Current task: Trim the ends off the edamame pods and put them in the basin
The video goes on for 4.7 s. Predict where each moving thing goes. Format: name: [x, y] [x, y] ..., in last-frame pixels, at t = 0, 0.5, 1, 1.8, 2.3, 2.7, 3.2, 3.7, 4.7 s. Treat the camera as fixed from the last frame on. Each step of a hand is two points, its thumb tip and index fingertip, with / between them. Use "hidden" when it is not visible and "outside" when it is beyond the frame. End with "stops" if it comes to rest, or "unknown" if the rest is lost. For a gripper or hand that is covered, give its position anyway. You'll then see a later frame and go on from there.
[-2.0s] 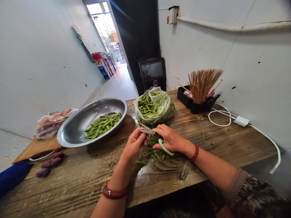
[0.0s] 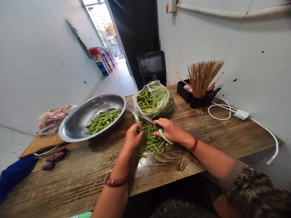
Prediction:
left hand: [143, 132]/[143, 131] [145, 128]/[146, 127] [146, 129]/[147, 128] [146, 130]/[149, 129] [140, 126]/[138, 125] [143, 127]/[140, 127] [146, 129]/[143, 128] [142, 129]/[142, 128] [143, 127]/[141, 127]
right hand: [154, 135]/[153, 126] [153, 140]/[151, 128] [153, 142]/[150, 129] [153, 143]/[151, 130] [153, 136]/[153, 126] [152, 143]/[151, 128] [152, 141]/[152, 131] [154, 136]/[154, 128] [154, 136]/[153, 127]

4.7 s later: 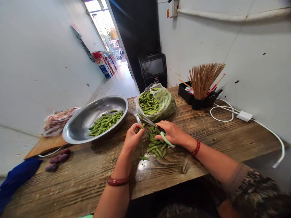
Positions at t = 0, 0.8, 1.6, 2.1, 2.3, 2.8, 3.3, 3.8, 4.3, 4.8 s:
green edamame pod: [142, 127] [141, 130] [138, 130] [140, 127] [140, 128] [139, 129] [132, 127] hidden hidden hidden
left hand: [145, 129]/[143, 128] [148, 129]/[149, 128] [146, 128]/[145, 128] [139, 126]/[137, 126] [141, 127]/[139, 127] [145, 128]/[142, 129] [132, 125]/[131, 126] [142, 132]/[142, 130] [143, 127]/[143, 127] [147, 129]/[148, 128]
right hand: [155, 138]/[155, 129] [155, 146]/[153, 130] [155, 137]/[156, 130] [154, 145]/[154, 131] [154, 146]/[153, 131] [154, 142]/[155, 133] [154, 140]/[156, 131] [155, 139]/[155, 131] [154, 142]/[154, 131] [154, 146]/[152, 131]

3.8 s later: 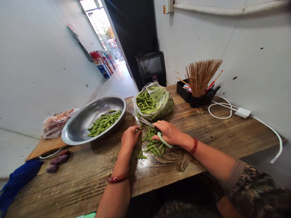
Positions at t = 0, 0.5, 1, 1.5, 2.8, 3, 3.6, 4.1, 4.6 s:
green edamame pod: [139, 129] [139, 127] [137, 130] [137, 131] [135, 129] [137, 129] [138, 128] [131, 130] hidden
left hand: [141, 131]/[140, 129] [141, 126]/[141, 127] [145, 128]/[146, 128] [146, 129]/[148, 129] [141, 126]/[138, 126] [143, 127]/[141, 128] [142, 126]/[140, 128] [139, 129]/[138, 130] [143, 136]/[144, 136]
right hand: [153, 139]/[153, 130] [153, 141]/[153, 130] [152, 145]/[150, 131] [152, 146]/[151, 130] [152, 144]/[151, 130] [152, 143]/[152, 130] [152, 141]/[152, 132] [153, 137]/[153, 128] [153, 138]/[153, 129]

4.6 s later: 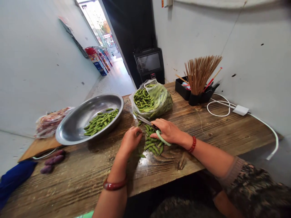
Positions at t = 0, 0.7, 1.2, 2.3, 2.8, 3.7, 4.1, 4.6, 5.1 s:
green edamame pod: [139, 133] [134, 131] [134, 131] [131, 128] [134, 127] hidden hidden hidden hidden
green edamame pod: hidden hidden hidden hidden hidden [139, 151] [139, 151] [133, 144] [138, 128]
left hand: [141, 135]/[142, 135] [142, 128]/[142, 130] [143, 129]/[143, 130] [139, 127]/[137, 125] [139, 127]/[137, 127] unknown
right hand: [151, 137]/[151, 127] [151, 144]/[149, 129] [151, 143]/[150, 132] [150, 145]/[149, 130] [150, 141]/[149, 130] [152, 136]/[151, 126] [152, 135]/[151, 125] [152, 135]/[151, 126] [151, 143]/[149, 128]

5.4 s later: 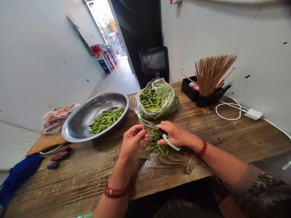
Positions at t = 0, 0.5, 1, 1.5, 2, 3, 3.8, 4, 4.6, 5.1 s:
green edamame pod: [145, 157] [145, 157] [145, 157] [145, 157] [145, 157] [145, 157] [144, 156] [138, 143] [143, 125] [143, 131]
left hand: [147, 131]/[145, 128] [150, 133]/[150, 131] [149, 133]/[149, 131] [146, 131]/[144, 129] [147, 132]/[144, 129] [146, 132]/[144, 130] [145, 159]/[146, 159] [147, 144]/[144, 144] [147, 129]/[146, 128] [150, 131]/[150, 131]
right hand: [158, 145]/[155, 130] [157, 149]/[154, 133] [157, 145]/[156, 135] [158, 140]/[157, 130] [156, 148]/[155, 133] [156, 144]/[156, 135] [158, 138]/[158, 129] [158, 138]/[158, 129] [157, 144]/[157, 130] [158, 148]/[156, 134]

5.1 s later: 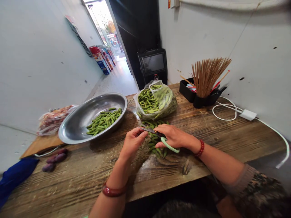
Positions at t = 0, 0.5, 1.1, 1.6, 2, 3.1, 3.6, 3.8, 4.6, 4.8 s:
green-handled scissors: [159, 135] [159, 136] [158, 137] [159, 132] [158, 135] [161, 128] stops
green edamame pod: [142, 132] [141, 134] [141, 132] [142, 129] [141, 131] [143, 140] hidden hidden hidden hidden
green edamame pod: hidden hidden hidden hidden hidden hidden hidden [153, 142] [142, 129] [142, 129]
left hand: [149, 132]/[149, 132] [149, 133]/[150, 134] [147, 133]/[145, 134] [143, 130]/[143, 128] [146, 132]/[146, 130] [148, 130]/[148, 132] [155, 141]/[156, 139] [156, 144]/[158, 143] [143, 129]/[145, 124] [143, 130]/[145, 124]
right hand: [156, 148]/[154, 135] [157, 151]/[155, 136] [156, 148]/[158, 140] [156, 147]/[155, 133] [156, 149]/[154, 134] [157, 137]/[157, 127] [157, 137]/[156, 128] [157, 137]/[156, 128] [157, 138]/[155, 129] [157, 140]/[155, 131]

